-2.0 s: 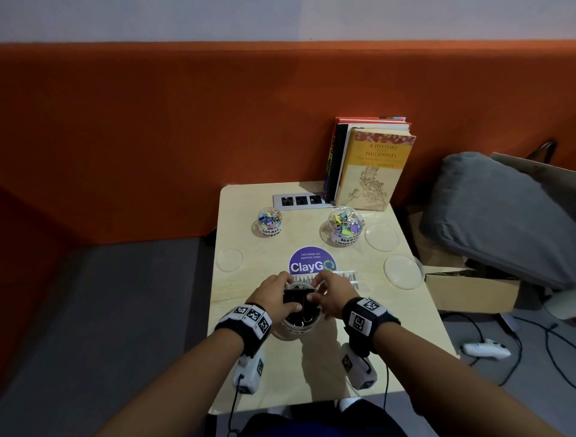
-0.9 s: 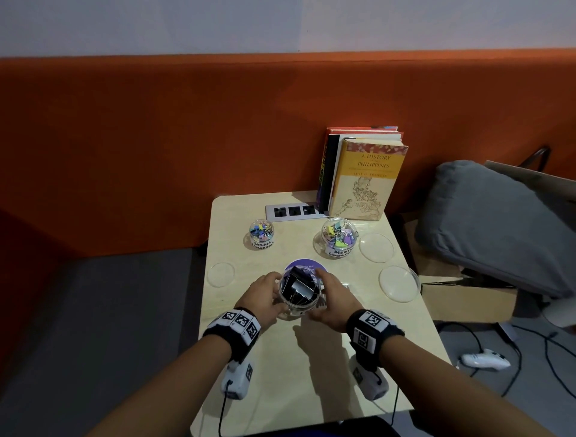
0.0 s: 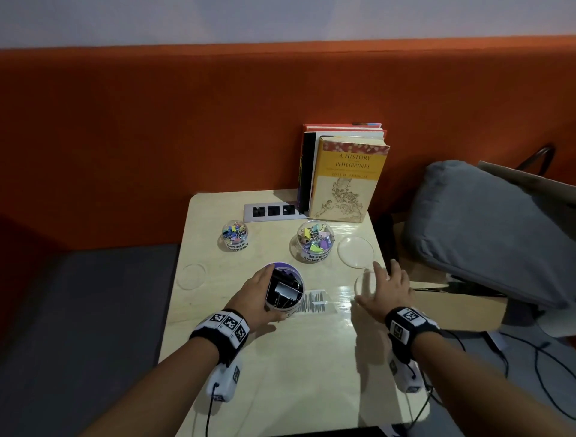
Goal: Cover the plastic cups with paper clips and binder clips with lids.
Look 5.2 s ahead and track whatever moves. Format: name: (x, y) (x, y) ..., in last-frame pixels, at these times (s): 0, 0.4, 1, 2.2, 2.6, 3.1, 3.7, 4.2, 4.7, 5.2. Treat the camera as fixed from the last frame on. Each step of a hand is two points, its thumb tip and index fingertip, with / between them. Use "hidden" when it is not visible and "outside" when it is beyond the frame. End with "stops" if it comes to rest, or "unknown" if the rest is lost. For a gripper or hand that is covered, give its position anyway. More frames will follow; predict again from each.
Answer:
large plastic cup of black binder clips: (284, 288) (283, 291) (277, 297) (278, 289) (270, 266) (268, 236) stops
small plastic cup of colored clips: (235, 235) (235, 235) (235, 235) (235, 235) (235, 235) (235, 235) (238, 236) (233, 282) (232, 276) (249, 333)
large clear round lid: (371, 287) (350, 296) (280, 290) (278, 283) (270, 261) (268, 230) stops
left hand: (287, 314)/(272, 263) (282, 311)/(269, 267) (265, 284)/(262, 262) (267, 281)/(267, 268) (254, 271)/(255, 250) (251, 257)/(260, 231) (239, 249)/(234, 216) (235, 293)/(231, 266) (236, 287)/(226, 260) (218, 296)/(222, 276)
right hand: (355, 294)/(375, 263) (345, 310)/(359, 267) (275, 316)/(289, 260) (278, 305)/(288, 261) (280, 281)/(280, 259) (281, 264)/(277, 241) (278, 278)/(281, 260) (253, 317)/(254, 281) (249, 322)/(254, 284) (247, 353)/(249, 313)

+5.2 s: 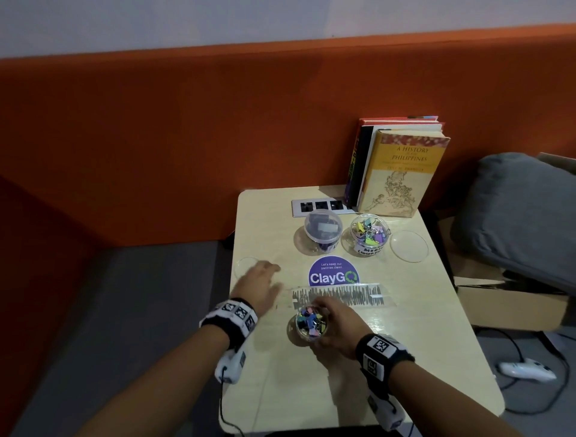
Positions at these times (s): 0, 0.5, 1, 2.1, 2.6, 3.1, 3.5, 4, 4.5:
small plastic cup of colored clips: (311, 323) (311, 330) (312, 330) (314, 331) (319, 332) (308, 315) (283, 249) (279, 238) (279, 238)
small clear round lid: (247, 268) (275, 293) (312, 325) (314, 327) (319, 328) (308, 311) (283, 244) (279, 234) (279, 234)
left hand: (280, 287)/(281, 268) (262, 292)/(269, 269) (314, 344)/(306, 321) (315, 342)/(318, 309) (318, 347)/(322, 311) (318, 324)/(312, 291) (281, 257)/(281, 240) (329, 236)/(323, 215) (377, 252)/(364, 213)
right hand: (314, 343)/(311, 304) (314, 353)/(312, 312) (313, 347)/(313, 315) (311, 353)/(312, 316) (308, 350)/(313, 321) (317, 342)/(320, 298) (359, 300)/(358, 286) (397, 261)/(397, 257) (396, 243)/(393, 223)

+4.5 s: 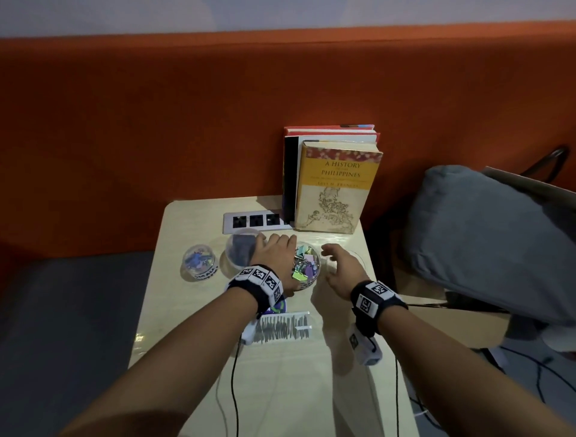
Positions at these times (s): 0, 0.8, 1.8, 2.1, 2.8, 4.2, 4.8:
medium plastic cup of colored binder clips: (302, 265) (278, 332) (249, 364) (250, 365) (245, 371) (302, 290) (308, 260)
medium clear round lid: (342, 266) (338, 292) (251, 358) (251, 359) (246, 365) (303, 283) (308, 255)
left hand: (303, 280)/(293, 234) (282, 362)/(274, 301) (243, 397)/(246, 341) (243, 390)/(248, 342) (234, 346)/(223, 354) (282, 309)/(291, 278) (289, 282)/(297, 251)
right hand: (325, 268)/(325, 245) (318, 310)/(341, 271) (241, 399)/(258, 332) (252, 374)/(254, 334) (257, 361)/(255, 337) (314, 306)/(315, 282) (326, 267)/(321, 249)

